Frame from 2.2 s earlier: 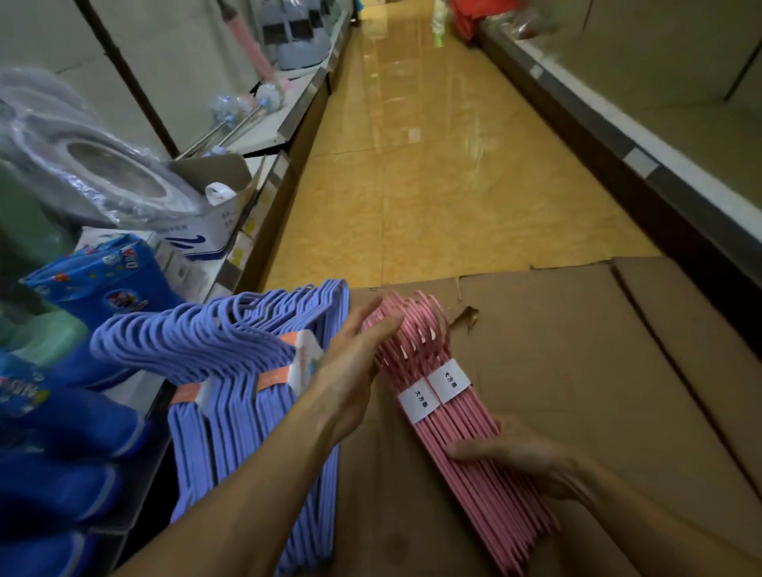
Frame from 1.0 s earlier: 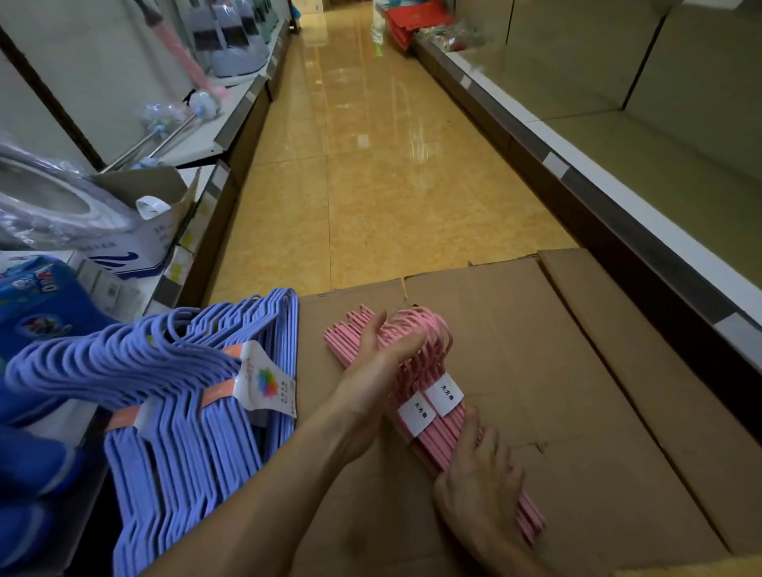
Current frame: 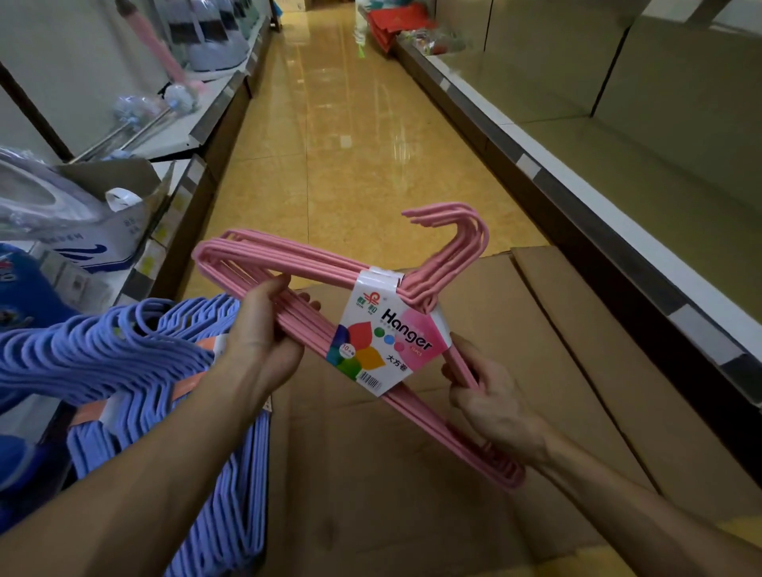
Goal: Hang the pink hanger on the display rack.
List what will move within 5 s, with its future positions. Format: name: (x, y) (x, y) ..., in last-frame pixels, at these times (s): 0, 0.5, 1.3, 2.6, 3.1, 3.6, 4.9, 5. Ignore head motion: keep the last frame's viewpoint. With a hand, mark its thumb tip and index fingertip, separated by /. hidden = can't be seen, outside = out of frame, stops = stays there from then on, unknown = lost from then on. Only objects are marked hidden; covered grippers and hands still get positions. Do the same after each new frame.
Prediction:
bundle of pink hangers: (383, 333) (387, 288) hidden hidden hidden hidden hidden hidden
left hand: (294, 276)/(303, 285) (269, 264)/(273, 264) unknown
right hand: (456, 390)/(431, 335) (475, 316)/(446, 290) unknown

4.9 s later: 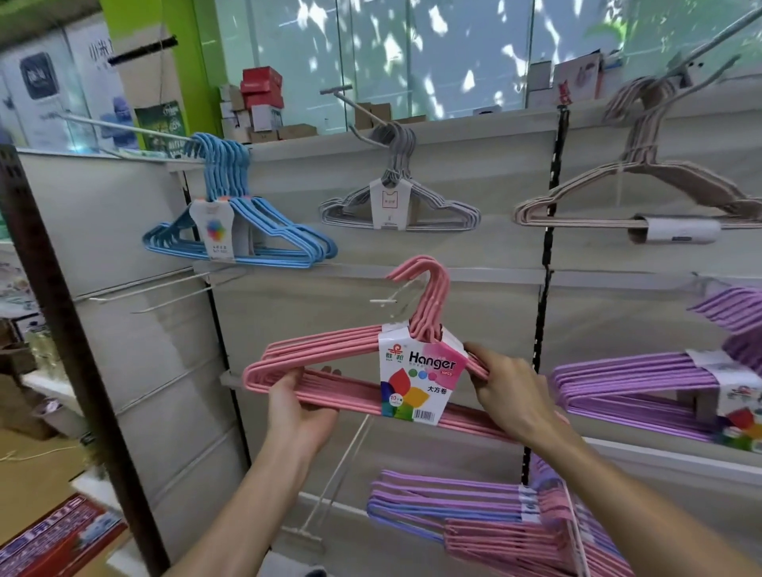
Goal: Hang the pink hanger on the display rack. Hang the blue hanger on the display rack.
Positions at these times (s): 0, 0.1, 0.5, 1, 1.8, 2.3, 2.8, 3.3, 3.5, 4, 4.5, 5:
bundle of pink hangers: (414, 371) (408, 368) (408, 354) (416, 357) (419, 358) (414, 352) (414, 352) hidden hidden hidden hidden hidden
left hand: (311, 365)/(317, 363) (311, 364)/(315, 361) (330, 348)/(335, 346) (353, 356)/(355, 348) (356, 366)/(357, 359) (389, 400)/(390, 398) (674, 574)/outside unknown
right hand: (479, 373)/(457, 341) (472, 371)/(451, 338) (466, 361)/(448, 328) (468, 362)/(455, 328) (463, 376)/(459, 333) (490, 368)/(494, 341) outside unknown

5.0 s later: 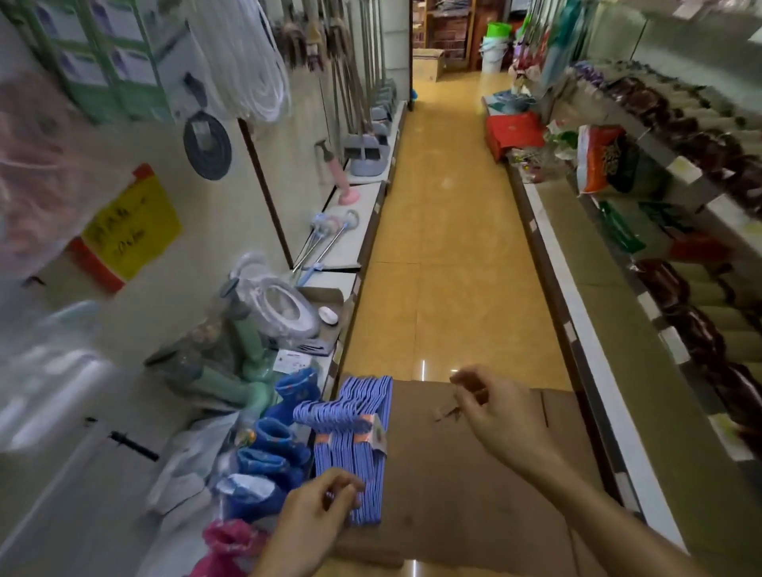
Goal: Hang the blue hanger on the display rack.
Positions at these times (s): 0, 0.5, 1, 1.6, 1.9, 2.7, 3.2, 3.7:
bundle of periwinkle blue hangers: (349, 438) (349, 438) (345, 435) (346, 435) (357, 437) (419, 446) stops
left hand: (352, 488)/(367, 481) (343, 499)/(350, 501) (327, 477)/(319, 478) (327, 471)/(328, 468) (347, 485)/(345, 475) (425, 515)/(429, 506) (418, 502)/(421, 512) (413, 500)/(415, 508)
right hand: (457, 386)/(449, 378) (419, 453)/(415, 448) (385, 465)/(386, 468) (362, 470)/(363, 465) (370, 462)/(372, 459) (432, 467)/(432, 465) (426, 488)/(439, 448) (425, 512)/(442, 456)

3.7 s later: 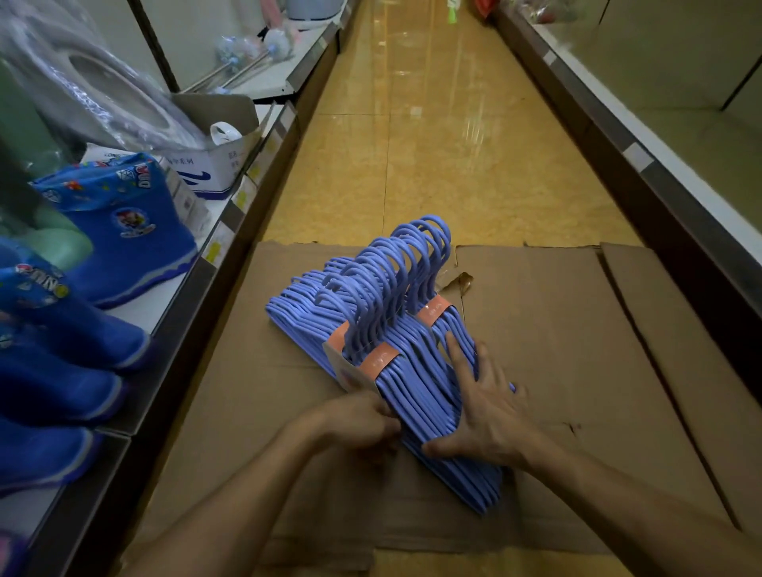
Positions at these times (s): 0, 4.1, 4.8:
bundle of periwinkle blue hangers: (393, 345) (399, 418) (416, 396)
left hand: (393, 425)/(399, 441) (291, 385)/(316, 373) (274, 351)/(310, 332)
right hand: (422, 446)/(453, 328) (460, 398)/(457, 416) (545, 313)/(574, 427)

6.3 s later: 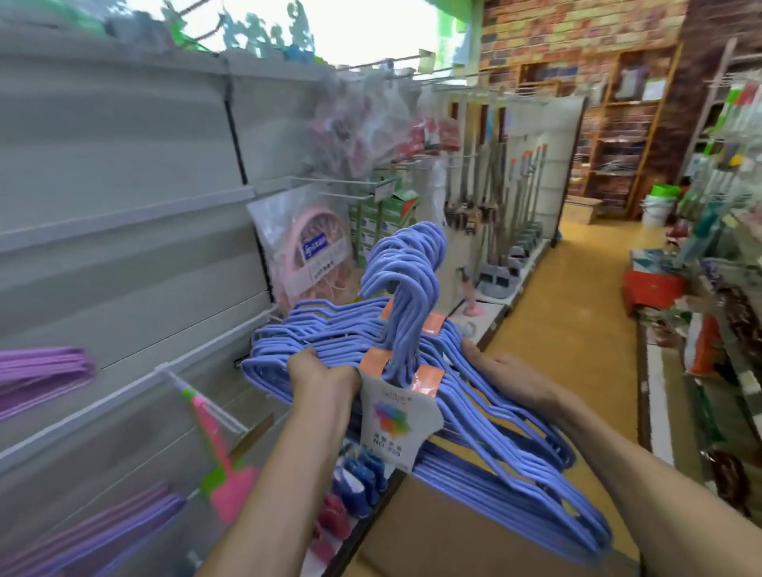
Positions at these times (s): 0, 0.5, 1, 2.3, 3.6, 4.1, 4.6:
bundle of periwinkle blue hangers: (405, 375) (299, 412) (5, 576) hidden hidden hidden hidden
left hand: (325, 349)/(333, 338) (162, 418)/(173, 390) outside unknown
right hand: (459, 339)/(465, 391) (352, 360)/(359, 410) (85, 466)/(136, 531) unknown

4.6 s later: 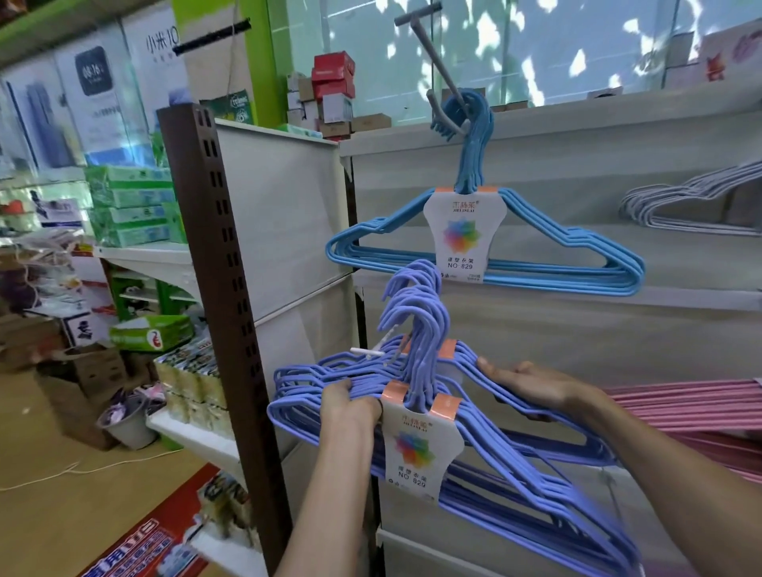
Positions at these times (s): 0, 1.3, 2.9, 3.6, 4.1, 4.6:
bundle of periwinkle blue hangers: (423, 399) (412, 422) (398, 427) (413, 399) (423, 371) (424, 366)
left hand: (372, 399)/(365, 380) (359, 387)/(359, 391) (377, 381)/(394, 366) (383, 362)/(398, 351) (402, 357)/(404, 353) (388, 359)/(388, 361)
right hand: (474, 358)/(506, 400) (469, 385)/(486, 435) (393, 449)/(426, 387) (402, 416)/(428, 358) (419, 388)/(442, 343) (415, 379)/(443, 344)

